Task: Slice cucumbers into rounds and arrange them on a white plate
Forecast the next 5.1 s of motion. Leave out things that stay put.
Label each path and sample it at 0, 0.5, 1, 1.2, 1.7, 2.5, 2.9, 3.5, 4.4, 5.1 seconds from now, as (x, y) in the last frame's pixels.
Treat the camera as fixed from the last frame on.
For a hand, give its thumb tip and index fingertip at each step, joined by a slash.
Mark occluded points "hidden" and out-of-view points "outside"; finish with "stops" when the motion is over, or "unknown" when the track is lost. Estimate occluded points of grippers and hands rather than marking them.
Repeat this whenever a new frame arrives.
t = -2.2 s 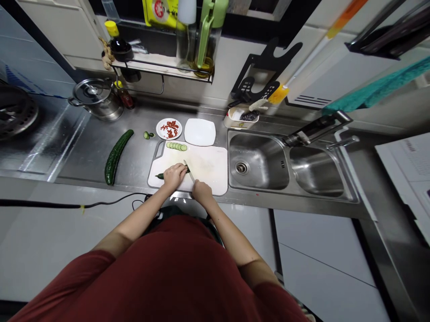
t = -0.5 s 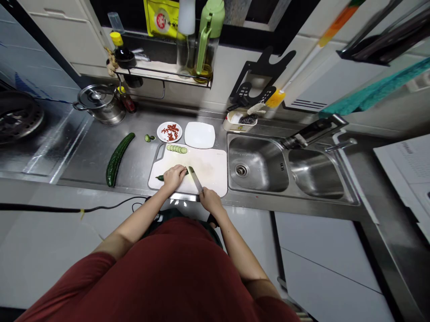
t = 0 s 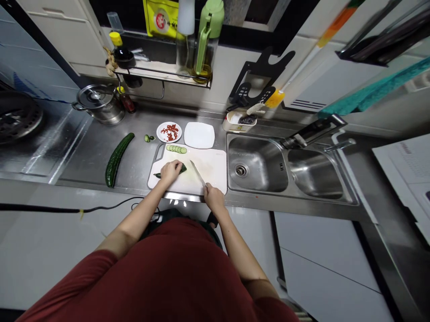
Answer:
kitchen knife with black handle: (200, 177) (201, 176) (204, 178) (205, 180) (207, 180) (209, 178) (207, 178) (206, 176) (202, 175) (192, 173)
round cucumber slice: (196, 171) (201, 172) (200, 169) (199, 170) (194, 161) (186, 150) stops
left hand: (181, 164)/(181, 165) (178, 160)/(178, 162) (194, 165)/(194, 160) (201, 172)/(202, 167) (193, 160)/(193, 159) (185, 151)/(184, 147) (186, 150)/(184, 151) (177, 161)/(176, 162) (185, 172)/(183, 168) (185, 173)/(187, 171)
right hand: (205, 188)/(206, 187) (206, 186)/(209, 178) (206, 185)/(210, 175) (206, 186)/(209, 175) (213, 189)/(216, 181) (214, 188)/(217, 182) (213, 188)/(215, 182) (211, 186)/(213, 180) (206, 183)/(206, 183) (196, 183)/(197, 183)

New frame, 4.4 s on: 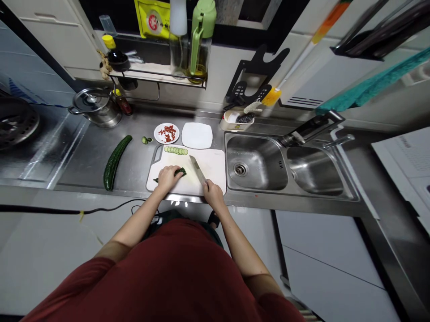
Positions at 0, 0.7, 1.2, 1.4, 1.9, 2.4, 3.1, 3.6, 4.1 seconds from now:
kitchen knife with black handle: (200, 175) (190, 174) (190, 176) (191, 177) (191, 178) (188, 173) (187, 171) (184, 166) (189, 176)
right hand: (205, 184)/(205, 183) (195, 184)/(196, 184) (195, 186)/(195, 186) (197, 188)/(197, 188) (198, 189)/(197, 189) (195, 184)/(194, 184) (193, 183)/(192, 183) (190, 177)/(188, 177) (195, 188)/(195, 187)

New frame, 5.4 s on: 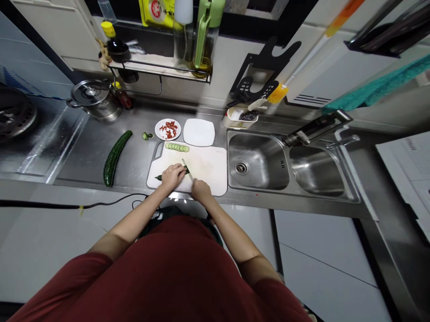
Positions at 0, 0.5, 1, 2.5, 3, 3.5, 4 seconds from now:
kitchen knife with black handle: (189, 174) (184, 164) (190, 176) (186, 167) (191, 177) (194, 183) (195, 183)
right hand: (195, 185)/(195, 184) (191, 175)/(189, 174) (197, 188)/(196, 188) (193, 180)/(191, 178) (198, 190)/(196, 189) (201, 195)/(200, 194) (202, 197)/(202, 196)

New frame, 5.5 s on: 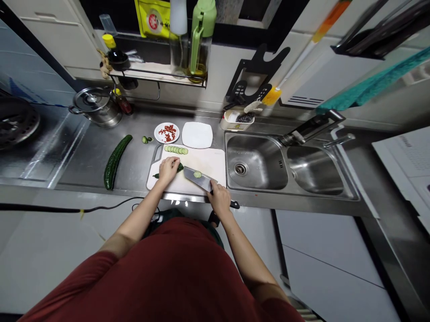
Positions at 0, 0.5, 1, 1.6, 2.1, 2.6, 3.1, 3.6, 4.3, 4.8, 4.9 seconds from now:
kitchen knife with black handle: (201, 182) (203, 183) (205, 180) (206, 178) (206, 177) (207, 177) (208, 172) stops
partly sliced cucumber: (169, 172) (169, 172) (169, 172) (169, 172) (169, 172) (169, 172) (169, 171) (169, 172) (143, 165) stops
round cucumber slice: (198, 174) (196, 174) (191, 159) (188, 152) stops
left hand: (178, 160)/(179, 160) (199, 176)/(199, 171) (190, 158)/(189, 157) (186, 151)/(187, 150) (187, 150)/(187, 150) (185, 150)/(185, 151) (181, 170)/(178, 163) (176, 173)/(175, 164) (151, 162)/(144, 157) stops
right hand: (209, 192)/(212, 181) (208, 192)/(210, 180) (211, 191)/(215, 182) (211, 188)/(215, 181) (211, 188)/(215, 181) (212, 188)/(215, 181) (213, 182)/(215, 181) stops

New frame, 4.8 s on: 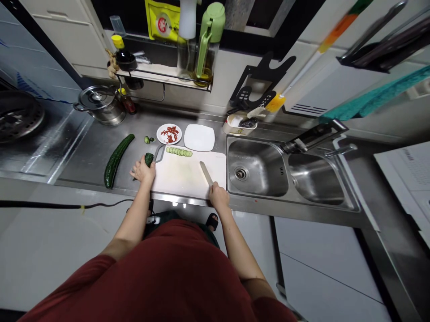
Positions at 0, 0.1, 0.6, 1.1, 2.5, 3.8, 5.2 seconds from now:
kitchen knife with black handle: (208, 176) (208, 176) (207, 176) (208, 176) (196, 178) (189, 177) (189, 177)
round cucumber slice: (190, 154) (190, 154) (190, 154) (190, 153) (180, 168) stops
left hand: (153, 163)/(144, 156) (154, 162)/(145, 156) (181, 158)/(180, 152) (190, 154)/(189, 151) (176, 165)/(176, 163) stops
right hand: (212, 187)/(214, 188) (212, 187)/(214, 188) (212, 187)/(213, 188) (212, 187)/(213, 188) (202, 187)/(204, 187) (199, 190)/(197, 188) (198, 189)/(196, 186)

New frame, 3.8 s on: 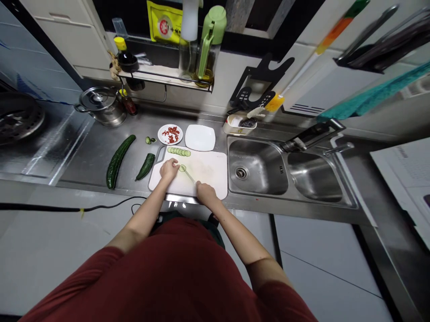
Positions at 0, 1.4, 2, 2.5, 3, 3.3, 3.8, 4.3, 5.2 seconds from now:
kitchen knife with black handle: (191, 177) (191, 177) (194, 180) (191, 177) (191, 177) (196, 183) (206, 179) stops
round cucumber slice: (183, 168) (182, 168) (182, 168) (182, 168) (182, 168) (183, 168) (182, 168) (171, 157) (169, 157)
left hand: (179, 166)/(177, 164) (179, 166)/(177, 163) (179, 166)/(177, 163) (179, 166)/(176, 163) (178, 166)/(177, 163) (181, 169)/(180, 164) (180, 167)/(179, 166) (167, 157)/(169, 155) (188, 154)/(188, 149)
right hand: (201, 189)/(199, 188) (201, 189)/(198, 186) (205, 195)/(203, 192) (201, 189)/(199, 187) (202, 190)/(200, 188) (205, 195)/(204, 194) (211, 189)/(212, 190) stops

